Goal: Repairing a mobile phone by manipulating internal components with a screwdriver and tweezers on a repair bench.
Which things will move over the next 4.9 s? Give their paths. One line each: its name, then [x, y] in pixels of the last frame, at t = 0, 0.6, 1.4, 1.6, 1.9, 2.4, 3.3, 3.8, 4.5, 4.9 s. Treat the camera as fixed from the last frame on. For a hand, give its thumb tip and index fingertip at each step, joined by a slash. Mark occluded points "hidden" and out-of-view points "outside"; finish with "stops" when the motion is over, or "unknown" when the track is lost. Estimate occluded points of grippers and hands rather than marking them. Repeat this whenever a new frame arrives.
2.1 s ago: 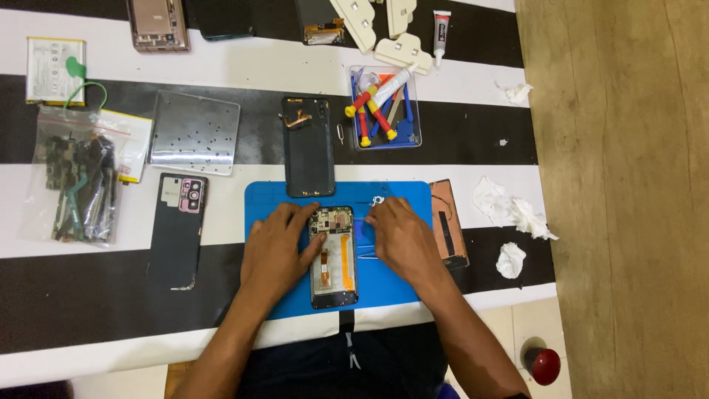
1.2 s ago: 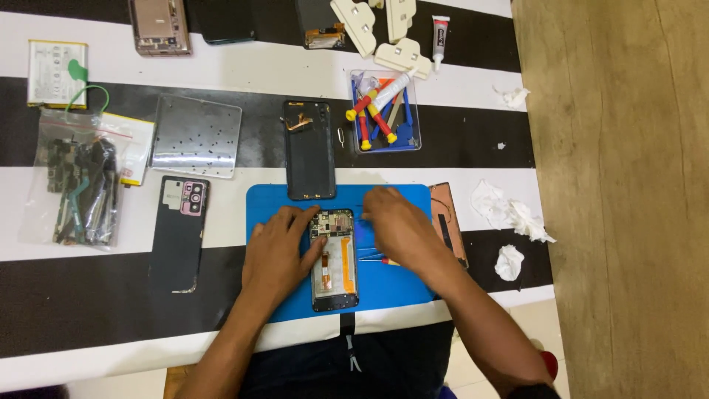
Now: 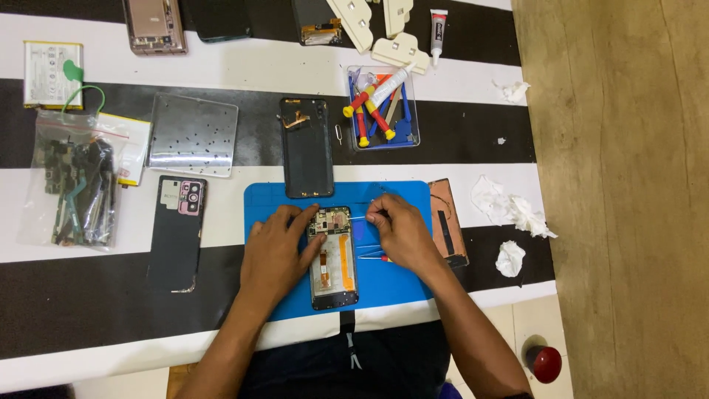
right hand: [369, 213]/[370, 217] [367, 225]/[367, 229] [372, 220]/[373, 221] [372, 224]/[372, 226] [371, 228]/[372, 231] [373, 223]/[373, 226] [369, 221]/[371, 222] [368, 217]/[364, 219] [371, 215]/[368, 217] [369, 208]/[366, 210]

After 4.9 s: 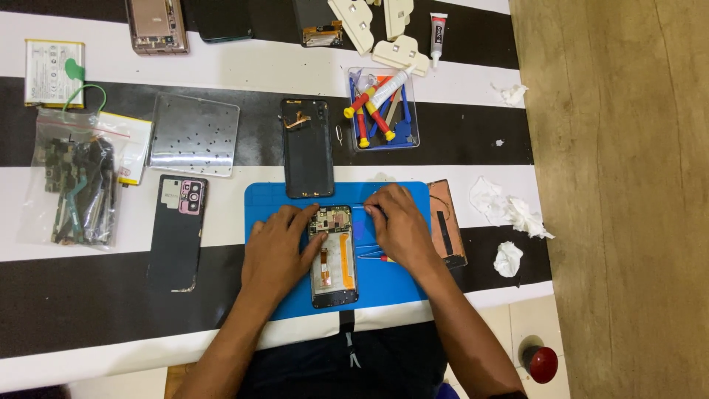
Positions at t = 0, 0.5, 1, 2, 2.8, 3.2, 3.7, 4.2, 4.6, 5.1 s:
thin metal pry tool: [363, 206] [361, 213] [360, 224] [360, 217] [361, 216] [360, 218] [359, 220] [358, 218] [356, 214] hidden
right hand: [369, 208]/[366, 210] [369, 213]/[367, 215] [369, 223]/[366, 226] [365, 214]/[364, 219] [370, 214]/[368, 218] [369, 215]/[367, 219] [366, 218]/[365, 222] [365, 215]/[363, 219] [362, 214]/[358, 216] [354, 216]/[351, 211]

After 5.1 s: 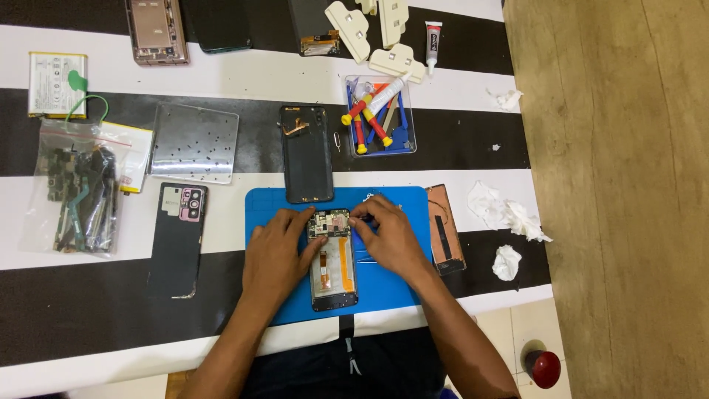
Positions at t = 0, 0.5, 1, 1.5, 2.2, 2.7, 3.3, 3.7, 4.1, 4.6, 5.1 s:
right hand: [352, 222]/[350, 217] [352, 224]/[346, 209] [344, 242]/[341, 208] [340, 237]/[337, 210] [343, 239]/[339, 214] [342, 240]/[338, 214] [337, 238]/[333, 212] [338, 238]/[335, 215] [339, 237]/[335, 215] [345, 233]/[340, 211] [358, 215]/[352, 215]

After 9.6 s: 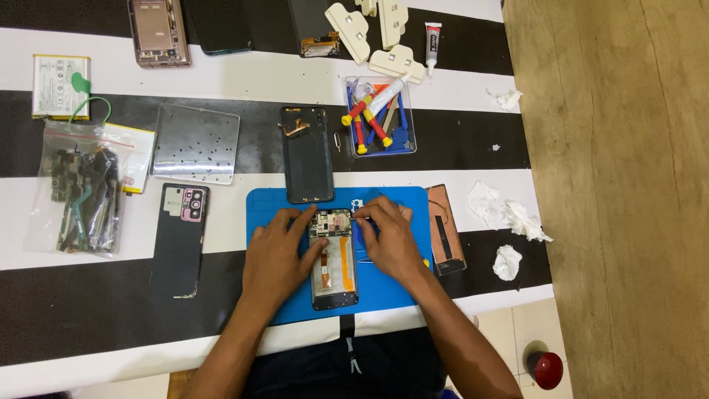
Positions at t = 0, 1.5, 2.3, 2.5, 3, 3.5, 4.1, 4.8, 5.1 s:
phone motherboard: [330, 224] [330, 226] [340, 238] [340, 238] [346, 228] [349, 226] [347, 238] [338, 240] [337, 241]
left hand: [321, 238]/[315, 208] [319, 242]/[312, 210] [354, 310]/[316, 257] [348, 307]/[317, 256] [330, 298]/[318, 237] [337, 276]/[323, 233] [332, 270]/[325, 238] [329, 268]/[317, 230] [328, 268]/[319, 230]
right hand: [361, 220]/[355, 218] [345, 240]/[342, 213] [350, 252]/[356, 227] [348, 252]/[356, 228] [360, 242]/[364, 227] [368, 240]/[368, 228] [360, 253]/[360, 247] [352, 266]/[354, 248] [341, 267]/[350, 244]

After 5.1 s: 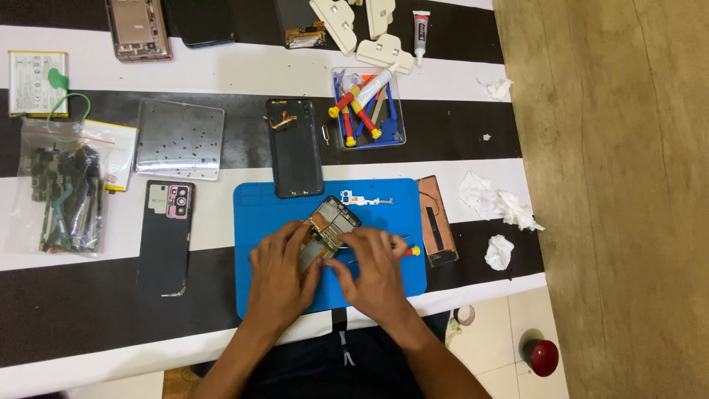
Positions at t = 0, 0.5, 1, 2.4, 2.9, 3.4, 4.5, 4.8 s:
opened phone frame with orange flex cable: [317, 242] [318, 242] [318, 242] [318, 256] [306, 258] [306, 260] [298, 266] [294, 270]
phone motherboard: [326, 234] [336, 220] [338, 218] [359, 224] [349, 231] [351, 227] [343, 228] [337, 231]
left hand: [318, 261]/[308, 224] [313, 246]/[313, 216] [312, 240]/[311, 215] [333, 214]/[333, 202] [309, 214]/[311, 207] [307, 226]/[319, 218] [297, 227]/[304, 217] [287, 223]/[295, 215]
right hand: [330, 260]/[339, 237] [352, 239]/[352, 231] [352, 221]/[353, 216] [372, 232]/[374, 233] [362, 237]/[363, 239] [362, 232]/[363, 237] [356, 234]/[357, 238] [351, 234]/[355, 243]

